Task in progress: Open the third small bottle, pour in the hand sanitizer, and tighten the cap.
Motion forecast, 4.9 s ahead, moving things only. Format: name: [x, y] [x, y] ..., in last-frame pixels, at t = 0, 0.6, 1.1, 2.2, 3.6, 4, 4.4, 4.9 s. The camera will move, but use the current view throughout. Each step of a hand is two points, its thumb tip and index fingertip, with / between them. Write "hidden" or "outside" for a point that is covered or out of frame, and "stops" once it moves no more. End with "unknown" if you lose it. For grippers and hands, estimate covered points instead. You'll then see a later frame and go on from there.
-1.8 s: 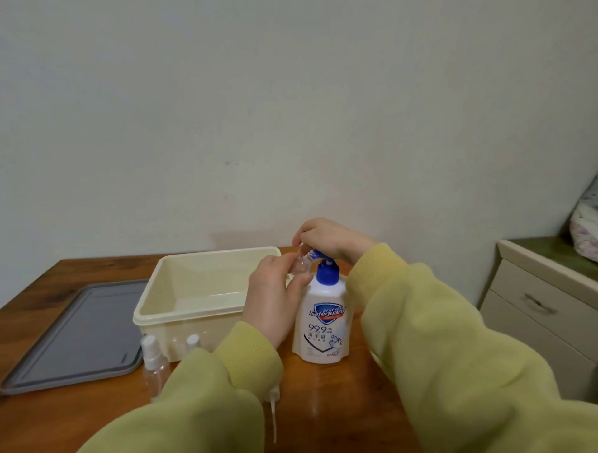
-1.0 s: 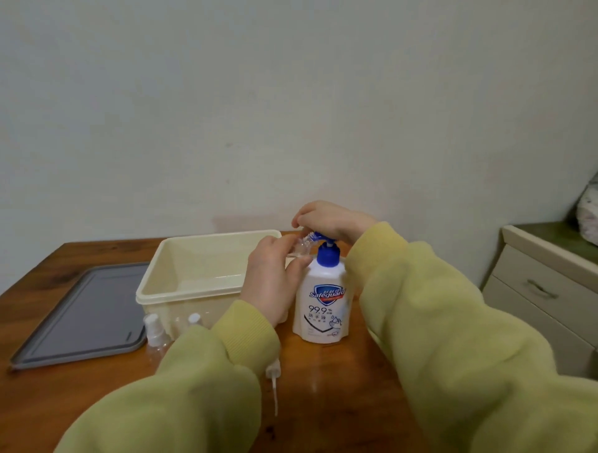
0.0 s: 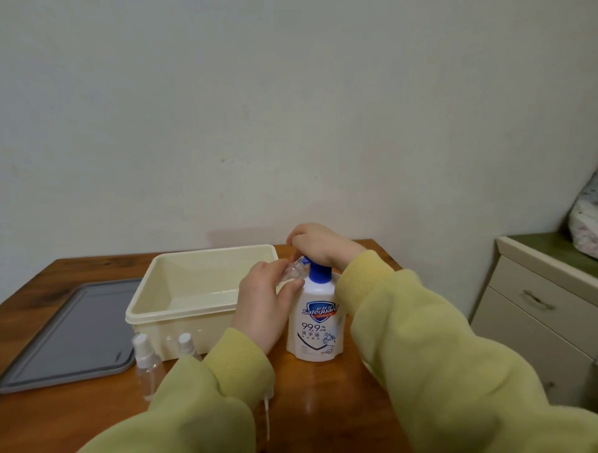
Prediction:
small clear bottle: [290, 275] [290, 271] [289, 270] [290, 274] [274, 279] [245, 303] [213, 326] [202, 331]
left hand: [298, 269]/[291, 250] [297, 265]/[289, 247] [299, 263]/[294, 247] [300, 270]/[294, 251] [291, 278]/[278, 264] [266, 301]/[250, 283] [233, 326]/[217, 307] [222, 330]/[207, 311]
right hand: [300, 236]/[293, 245] [296, 235]/[291, 243] [296, 235]/[290, 241] [298, 238]/[292, 245] [301, 204]/[294, 212] [275, 209]/[266, 226] [251, 281]/[250, 296] [244, 383]/[270, 383]

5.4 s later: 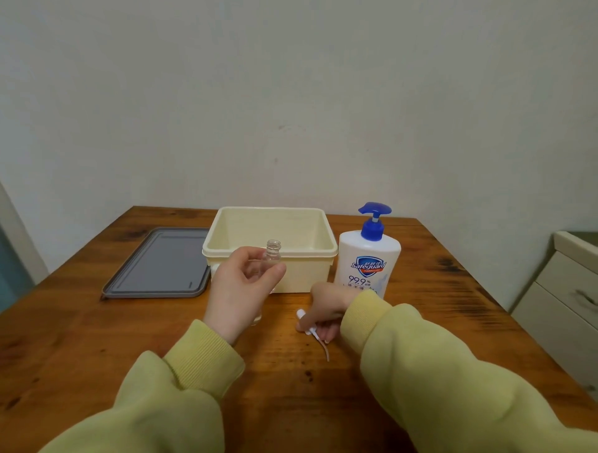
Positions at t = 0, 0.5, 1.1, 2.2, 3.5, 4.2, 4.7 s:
small clear bottle: [270, 263] [269, 257] [276, 259] [286, 253] [294, 252] stops
white spray cap with tube: [306, 322] [302, 266] [309, 172] [288, 219] [301, 215] [289, 219] [292, 218]
left hand: [286, 265]/[274, 250] [285, 260]/[272, 243] [291, 263]/[280, 245] [303, 248]/[290, 235] [307, 243]/[299, 227] [305, 245]/[290, 234] [308, 242]/[290, 234]
right hand: [299, 328]/[313, 326] [294, 267]/[299, 274] [308, 172]/[300, 178] [291, 218]/[285, 227] [266, 225]/[291, 217] [286, 219]/[281, 197] [286, 221]/[281, 204]

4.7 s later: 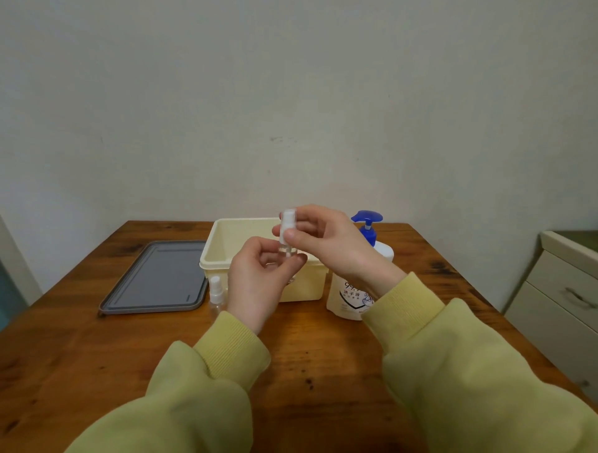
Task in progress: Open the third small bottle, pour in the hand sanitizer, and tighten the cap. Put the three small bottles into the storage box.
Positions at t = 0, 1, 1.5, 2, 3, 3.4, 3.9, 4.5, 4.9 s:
small clear bottle: [289, 262] [288, 259] [287, 257] [287, 258] [284, 266] [289, 271] [293, 227] [301, 228] [301, 240]
white spray cap with tube: [288, 229] [290, 225] [293, 227] [291, 229] [287, 239] [291, 240] [298, 200] [301, 213] [303, 228]
left hand: [304, 251]/[286, 244] [302, 250]/[306, 242] [297, 246]/[301, 240] [306, 253]/[305, 247] [305, 257]/[302, 240] [299, 233]/[301, 223] [306, 195]/[305, 188] [304, 213]/[305, 208] [306, 229]/[307, 223]
right hand: [281, 232]/[276, 216] [279, 228]/[274, 218] [279, 229]/[279, 221] [279, 229]/[277, 227] [279, 287]/[278, 271] [282, 287]/[281, 269] [284, 268]/[285, 234] [291, 279]/[278, 255] [299, 265]/[281, 261]

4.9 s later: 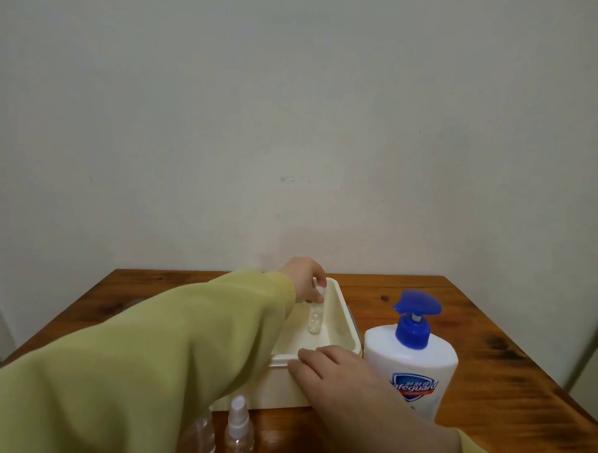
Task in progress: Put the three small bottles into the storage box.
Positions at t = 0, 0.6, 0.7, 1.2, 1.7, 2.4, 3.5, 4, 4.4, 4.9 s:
small clear spray bottle: [203, 432] [203, 432] [203, 432] [203, 432] [203, 432] [203, 432] [260, 285] [304, 310] [303, 312] [303, 318]
left hand: [321, 295]/[323, 285] [322, 300]/[324, 286] [320, 299]/[324, 284] [317, 287]/[319, 273] [300, 257]/[300, 247] [219, 394]/[226, 363] [262, 255]/[269, 242] [305, 285]/[310, 276] [307, 289]/[313, 277] [302, 284]/[303, 266]
right hand: [313, 370]/[288, 355] [318, 403]/[307, 417] [316, 408]/[308, 423] [307, 386]/[285, 351] [303, 402]/[283, 354] [292, 412]/[282, 354] [295, 403]/[290, 360] [303, 397]/[289, 356] [303, 383]/[288, 354] [307, 396]/[291, 361]

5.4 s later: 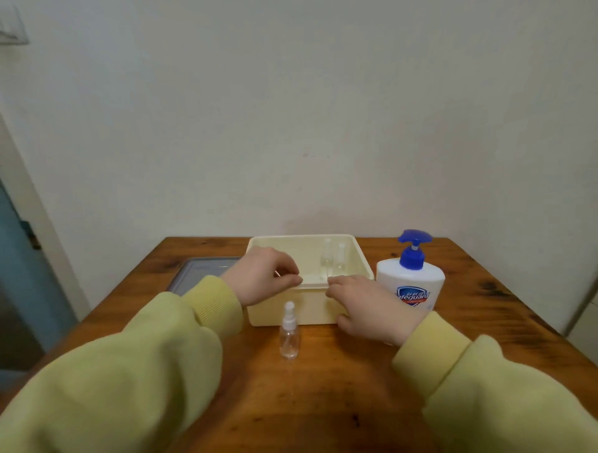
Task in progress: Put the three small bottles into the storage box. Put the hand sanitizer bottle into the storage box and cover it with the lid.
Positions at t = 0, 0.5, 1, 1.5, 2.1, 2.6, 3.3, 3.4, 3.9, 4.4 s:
small clear spray bottle: [290, 332] [289, 335] [293, 281] [301, 250] [315, 262] [315, 263] [318, 256] stops
left hand: [303, 274]/[302, 269] [298, 306]/[300, 293] [294, 242]/[294, 230] [304, 222]/[303, 216] [319, 237]/[315, 235] [323, 240]/[316, 239] [336, 238]/[337, 239] [347, 248]/[344, 241] [403, 299]/[376, 261] [408, 285]/[385, 261]
right hand: [333, 309]/[321, 289] [334, 310]/[322, 290] [333, 294]/[317, 268] [334, 295]/[319, 272] [334, 297]/[319, 273] [334, 299]/[318, 272] [335, 298]/[322, 272] [349, 291]/[338, 269] [425, 295]/[448, 269] [426, 307]/[426, 288]

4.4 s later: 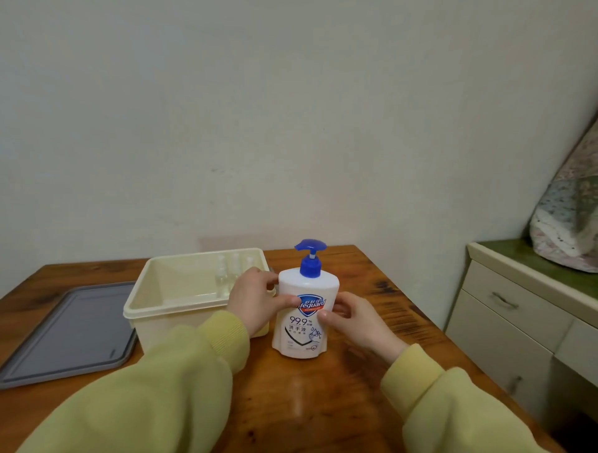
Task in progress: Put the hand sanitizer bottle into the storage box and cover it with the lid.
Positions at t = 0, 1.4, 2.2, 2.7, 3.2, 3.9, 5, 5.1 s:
white sanitizer bottle with blue pump: [306, 307] [190, 198] [182, 207] [191, 210] [193, 260] [209, 289] [213, 305] [213, 305]
left hand: [300, 292]/[283, 271] [178, 175]/[162, 166] [179, 188]/[156, 181] [139, 199]/[144, 203] [141, 292]/[142, 293] [140, 293]/[144, 282] [141, 302]/[152, 298] [143, 302]/[152, 298]
right hand: [317, 311]/[320, 293] [214, 208]/[213, 184] [161, 226]/[196, 200] [173, 223]/[199, 195] [189, 282]/[191, 251] [214, 309]/[206, 285] [219, 319]/[206, 300] [220, 318]/[206, 300]

